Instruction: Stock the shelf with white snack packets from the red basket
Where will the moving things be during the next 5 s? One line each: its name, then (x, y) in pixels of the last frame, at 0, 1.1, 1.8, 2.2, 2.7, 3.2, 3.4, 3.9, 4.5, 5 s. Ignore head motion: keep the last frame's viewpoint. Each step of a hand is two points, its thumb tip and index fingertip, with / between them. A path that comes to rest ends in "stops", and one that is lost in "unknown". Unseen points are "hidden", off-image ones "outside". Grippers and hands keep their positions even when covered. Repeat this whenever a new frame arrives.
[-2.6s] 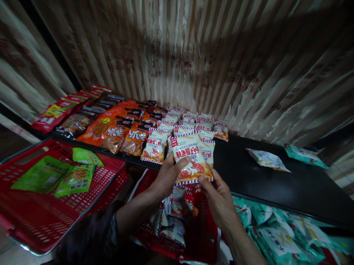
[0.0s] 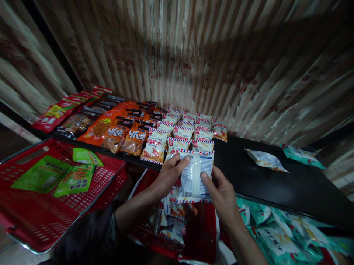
white snack packet with striped edges: (196, 176) (188, 161) (193, 159) (192, 159) (196, 156) (208, 160) (219, 155) (197, 163) (191, 166) (195, 164)
left hand: (191, 158)/(192, 163) (173, 142)/(175, 151) (192, 160)/(192, 157) (192, 159)/(191, 155) (191, 158)/(194, 153) (195, 166)/(199, 156) (198, 167)/(201, 161) (191, 155)/(190, 152) (190, 156)/(189, 150) (190, 155)/(189, 155)
right hand: (203, 173)/(201, 162) (202, 175)/(200, 164) (208, 172)/(205, 164) (210, 174)/(213, 162) (203, 182)/(207, 162) (199, 180)/(214, 159) (210, 174)/(213, 161) (205, 175)/(202, 169) (198, 178)/(195, 172) (201, 176)/(198, 169)

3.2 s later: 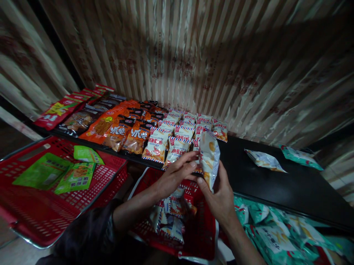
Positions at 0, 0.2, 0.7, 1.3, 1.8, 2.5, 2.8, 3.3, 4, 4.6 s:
white snack packet with striped edges: (209, 159) (220, 154) (198, 161) (193, 165) (196, 163) (199, 159) (202, 162) (205, 163) (210, 164) (217, 176)
left hand: (197, 164)/(201, 155) (200, 165)/(202, 160) (192, 153)/(191, 151) (192, 155)/(190, 149) (191, 154)/(190, 154) (197, 168)/(193, 157) (200, 175)/(196, 158) (203, 177)/(198, 159) (209, 172)/(209, 162) (215, 184)/(212, 173)
right hand: (199, 178)/(214, 158) (211, 173)/(213, 160) (206, 174)/(203, 168) (199, 177)/(196, 171) (202, 174)/(198, 168) (205, 171)/(203, 165) (213, 167)/(208, 163) (217, 167)/(211, 164) (224, 168)/(216, 165) (229, 168)/(223, 168)

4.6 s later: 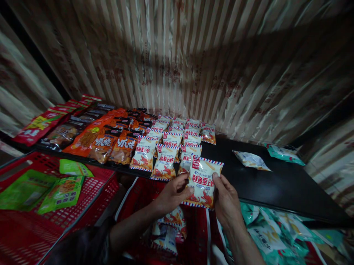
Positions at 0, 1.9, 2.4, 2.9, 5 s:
white snack packet with striped edges: (202, 183) (219, 138) (215, 137) (211, 135) (209, 136)
left hand: (199, 191)/(199, 179) (222, 153)/(213, 139) (220, 151)/(210, 140) (216, 143)/(208, 141) (215, 152)/(208, 140)
right hand: (213, 174)/(209, 173) (223, 143)/(224, 142) (219, 144)/(219, 141) (215, 143)/(214, 140) (214, 133)/(212, 137)

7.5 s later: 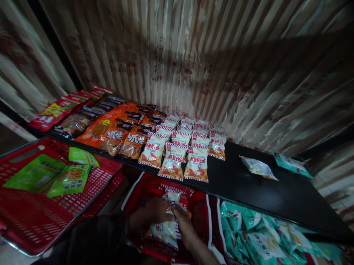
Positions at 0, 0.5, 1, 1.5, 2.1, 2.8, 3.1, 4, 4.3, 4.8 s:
white snack packet with striped edges: (170, 211) (167, 211) (179, 212) (190, 182) (209, 195) (209, 199) (212, 199) (197, 161) (198, 162) (201, 161)
left hand: (171, 219)/(168, 212) (169, 204)/(162, 206) (191, 183)/(185, 187) (188, 159)/(180, 170) (211, 196)/(209, 186) (204, 208)/(206, 199) (202, 203)/(199, 204) (194, 170)/(196, 164) (197, 172)/(197, 166) (202, 187)/(201, 168)

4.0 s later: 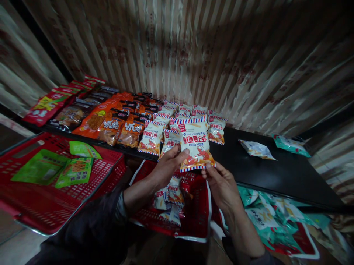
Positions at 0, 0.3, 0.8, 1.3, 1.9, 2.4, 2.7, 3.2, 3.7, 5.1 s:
white snack packet with striped edges: (195, 144) (196, 145) (199, 144) (201, 143) (203, 147) (192, 151) (204, 165) (215, 174) (202, 155) (200, 153)
left hand: (192, 151)/(193, 147) (194, 153)/(195, 148) (199, 167)/(199, 150) (192, 163)/(184, 138) (199, 164)/(199, 143) (194, 154)/(193, 148) (204, 171)/(203, 162) (210, 188)/(210, 175) (202, 166)/(201, 157) (203, 164)/(201, 157)
right hand: (206, 164)/(205, 164) (207, 163)/(207, 163) (208, 163)/(208, 160) (208, 164)/(206, 163) (206, 176)/(209, 158) (200, 180)/(198, 165) (226, 160)/(217, 154) (232, 156)/(228, 158) (214, 163)/(210, 153) (209, 163)/(217, 149)

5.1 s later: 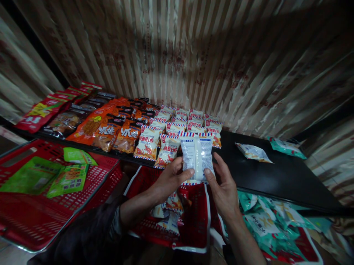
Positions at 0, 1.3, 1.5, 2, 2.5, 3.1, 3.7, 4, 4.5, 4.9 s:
white snack packet with striped edges: (197, 158) (198, 155) (199, 156) (213, 155) (209, 161) (204, 154) (214, 159) (213, 160) (216, 162) (235, 156)
left hand: (199, 171)/(198, 162) (199, 169)/(193, 156) (197, 169)/(195, 155) (196, 173)/(200, 158) (199, 173)/(201, 169) (199, 168)/(195, 164) (204, 175)/(202, 166) (208, 175)/(201, 169) (209, 178)/(202, 169) (218, 175)/(218, 166)
right hand: (206, 169)/(214, 154) (209, 172)/(211, 161) (211, 174)/(211, 159) (208, 173)/(211, 158) (217, 169)/(214, 163) (209, 170)/(207, 159) (221, 171)/(215, 164) (221, 170)/(215, 166) (221, 175)/(216, 167) (236, 169)/(233, 164)

